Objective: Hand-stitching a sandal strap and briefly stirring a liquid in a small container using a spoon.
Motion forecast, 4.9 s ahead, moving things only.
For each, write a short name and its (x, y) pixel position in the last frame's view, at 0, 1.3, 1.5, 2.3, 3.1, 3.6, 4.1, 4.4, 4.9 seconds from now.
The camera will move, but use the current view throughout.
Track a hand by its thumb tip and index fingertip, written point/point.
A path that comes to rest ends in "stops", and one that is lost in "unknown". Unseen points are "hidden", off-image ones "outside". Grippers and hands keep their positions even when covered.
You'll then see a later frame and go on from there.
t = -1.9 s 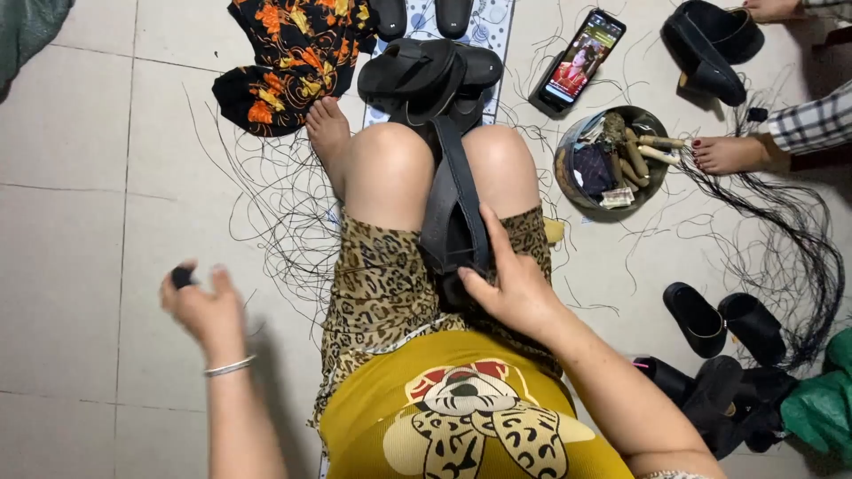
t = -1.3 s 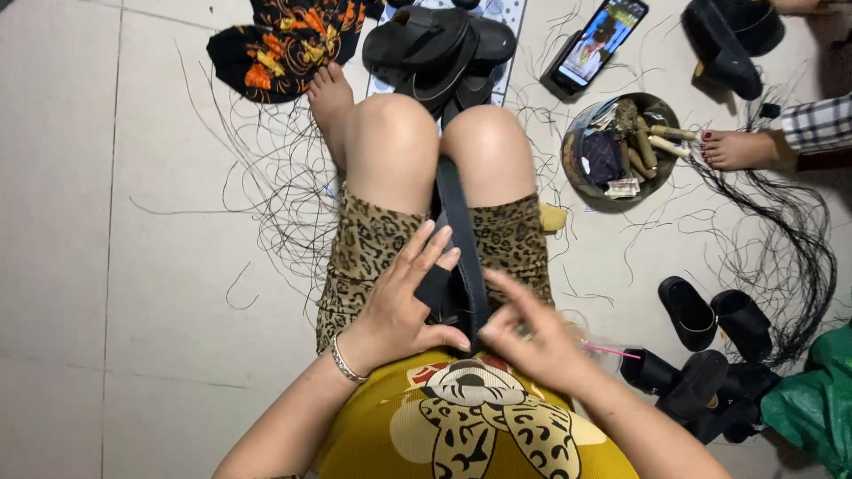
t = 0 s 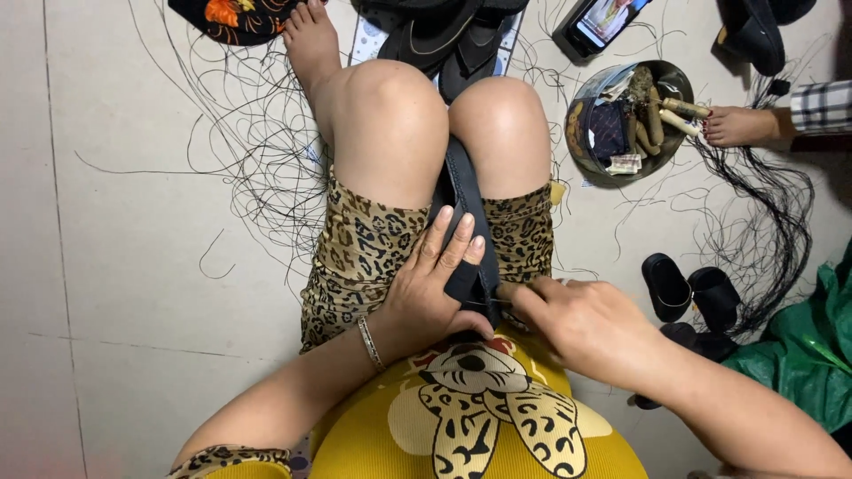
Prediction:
black flip-flop sandal: (467, 233) (470, 267) (474, 258) (473, 266) (466, 257) stops
wooden-handled stitching awl: (522, 306) (604, 343) (589, 326) (553, 339) (540, 353) hidden hidden hidden hidden
black stitching thread: (485, 302) (518, 315) (523, 317) (521, 324) (517, 352) (434, 315) (373, 272) (394, 254) (220, 265)
left hand: (497, 334)/(483, 236) (483, 331)/(504, 306) (503, 346)/(466, 348) (462, 305)/(477, 286) (444, 291)/(450, 257) (379, 335)/(345, 356) (236, 184)/(283, 214) (371, 211)/(372, 209) (139, 247)/(122, 257)
right hand: (525, 325)/(510, 294) (608, 354)/(577, 309) (575, 337)/(557, 310) (572, 317)/(565, 353) (534, 357)/(507, 358) (813, 270)/(820, 263) (542, 340)/(550, 372) (581, 256)/(578, 297) (569, 315)/(541, 273)

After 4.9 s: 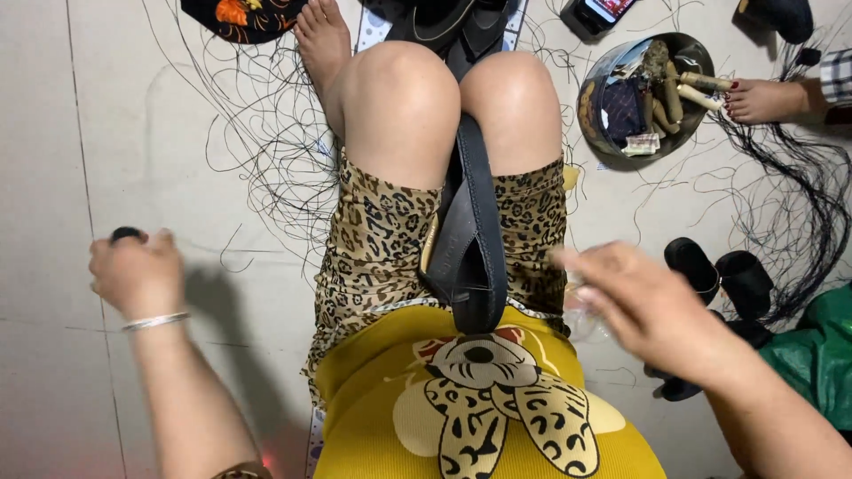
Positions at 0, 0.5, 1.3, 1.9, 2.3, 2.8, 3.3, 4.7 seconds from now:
wooden-handled stitching awl: hidden (541, 304) (533, 299) (572, 296) (544, 324) hidden hidden (541, 298)
black stitching thread: (240, 253) (308, 265) (488, 296) (505, 303) (523, 311) (472, 284) (455, 270) hidden
left hand: (163, 236)/(148, 247) (506, 321)/(488, 229) (473, 307)/(485, 300) (491, 316)/(458, 326) (437, 278)/(449, 261) (447, 283)/(459, 265) (374, 271)/(412, 279) (498, 323)/(478, 229)
right hand: (584, 295)/(554, 252) (569, 322)/(524, 281) (521, 295)/(527, 279) (552, 304)/(540, 293) (554, 340)/(538, 352) (585, 240)/(588, 225) (543, 260)/(547, 221) (549, 305)/(515, 281)

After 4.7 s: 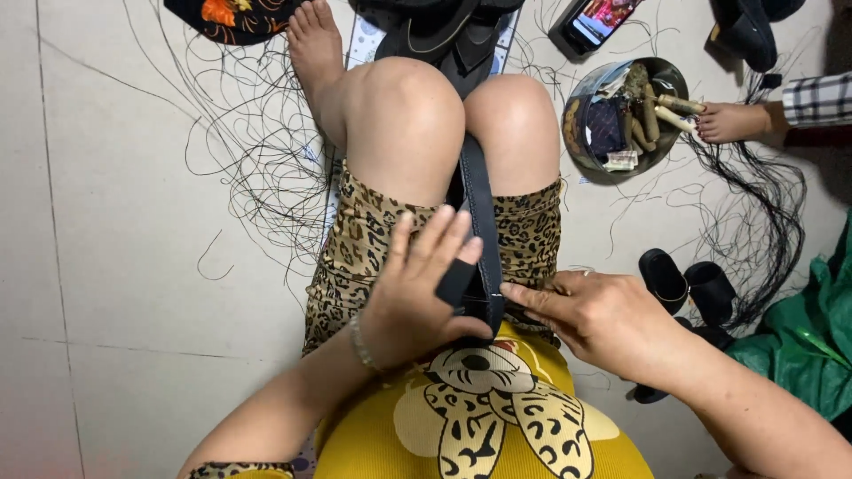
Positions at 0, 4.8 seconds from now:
wooden-handled stitching awl: (535, 306) (559, 286)
left hand: (495, 331)/(474, 237) (501, 306)/(502, 221)

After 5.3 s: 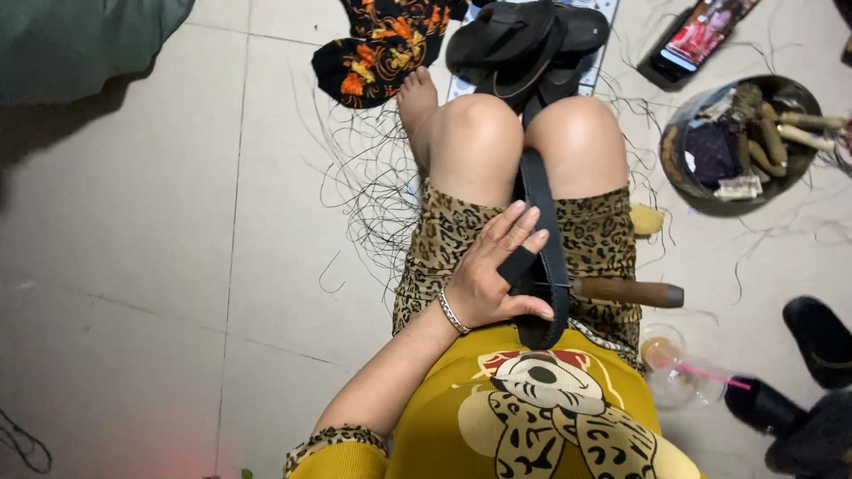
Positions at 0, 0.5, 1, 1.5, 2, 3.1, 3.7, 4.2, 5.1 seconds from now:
black flip-flop sandal: (543, 249) (536, 250) (551, 227) (548, 224) (553, 215) (528, 218) (528, 218) (528, 218) (541, 228)
wooden-handled stitching awl: (620, 290) (620, 290) (603, 279) (608, 291) (715, 316) hidden hidden (677, 286) (607, 305)
black stitching thread: hidden hidden (552, 278) (562, 279) hidden (524, 318) (456, 241) (371, 257) (466, 278)
left hand: (558, 315)/(549, 232) (560, 316)/(550, 239) (552, 294)/(527, 299) (544, 286)/(550, 286) (559, 282)/(567, 248) (476, 301)/(474, 315) (386, 172)/(411, 197) (334, 235)/(331, 243) (569, 311)/(552, 253)

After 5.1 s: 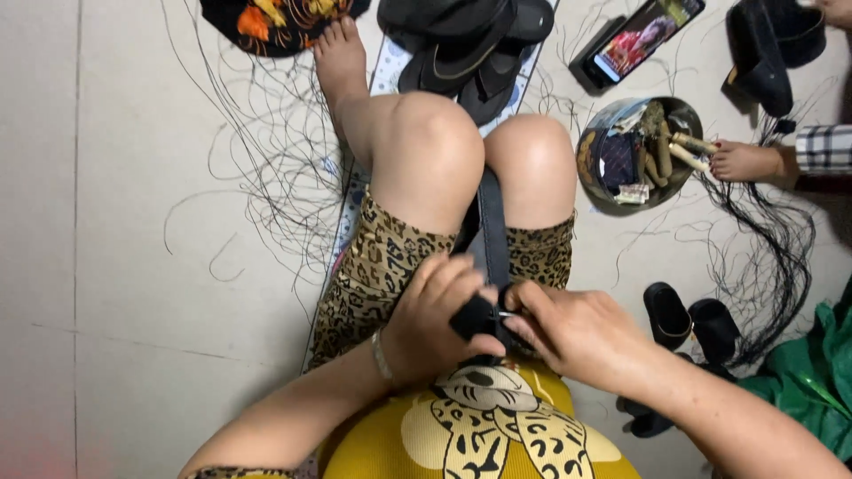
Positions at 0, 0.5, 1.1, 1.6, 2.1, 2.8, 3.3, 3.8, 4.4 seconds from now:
wooden-handled stitching awl: (530, 319) (536, 324) (551, 345) (552, 311) (523, 334) (551, 318) (555, 310) (559, 301) (527, 307)
black stitching thread: (391, 284) (487, 317) (526, 333) (531, 297) (490, 320) (437, 263) (409, 248) (248, 265) (331, 277)
left hand: (504, 340)/(491, 277) (479, 332)/(479, 326) (491, 325)/(481, 327) (495, 290)/(485, 274) (487, 340)/(488, 321) (357, 264)/(382, 286) (369, 211)/(389, 215) (209, 240)/(189, 246) (509, 335)/(480, 239)
right hand: (517, 317)/(527, 305) (522, 323)/(526, 305) (555, 329)/(555, 350) (543, 307)/(535, 310) (508, 341)/(489, 327) (539, 314)/(527, 297) (574, 255)/(568, 295) (563, 312)/(528, 283) (549, 315)/(519, 283)

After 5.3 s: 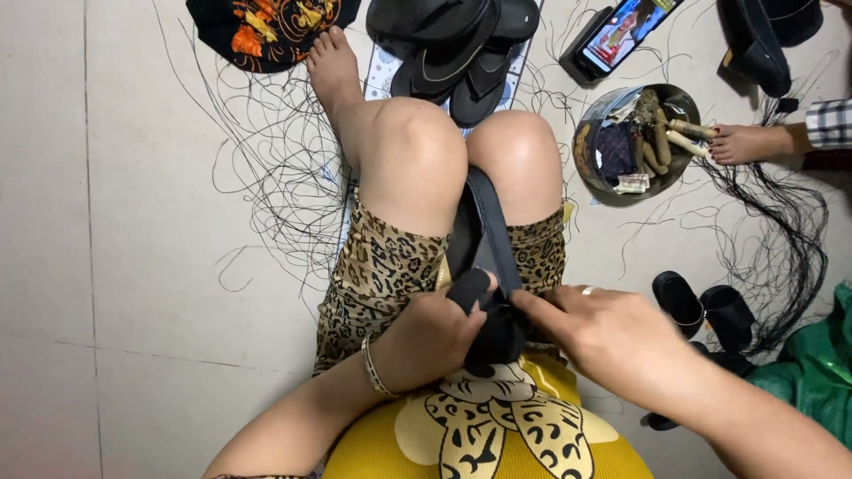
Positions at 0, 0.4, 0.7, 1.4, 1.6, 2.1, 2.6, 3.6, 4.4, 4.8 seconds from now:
black flip-flop sandal: (487, 259) (468, 261) (474, 262) (474, 262) (474, 262) (474, 262) (474, 262) (468, 252) (486, 269) (479, 259)
wooden-handled stitching awl: (543, 313) (537, 325) (542, 338) (543, 325) (543, 321) (568, 286) (592, 282) (508, 291) (518, 297) (514, 294)
black stitching thread: (495, 299) (506, 312) (513, 332) (457, 305) (346, 270) (380, 255) (231, 254) hidden (477, 302) (469, 290)
left hand: (472, 319)/(471, 317) (467, 294)/(464, 300) (458, 309)/(459, 307) (394, 317)/(421, 318) (282, 249)/(326, 250) (330, 205)/(355, 214) (170, 234)/(170, 258) (498, 326)/(471, 233) (469, 362)/(473, 360) (464, 293)/(455, 296)
right hand: (570, 332)/(533, 285) (524, 322)/(523, 334) (527, 345)/(502, 347) (685, 235)/(698, 210) (520, 317)/(502, 298) (574, 233)/(558, 272) (574, 290)/(551, 250) (500, 296)/(506, 284) (501, 301)/(497, 279) (509, 295)/(498, 273)

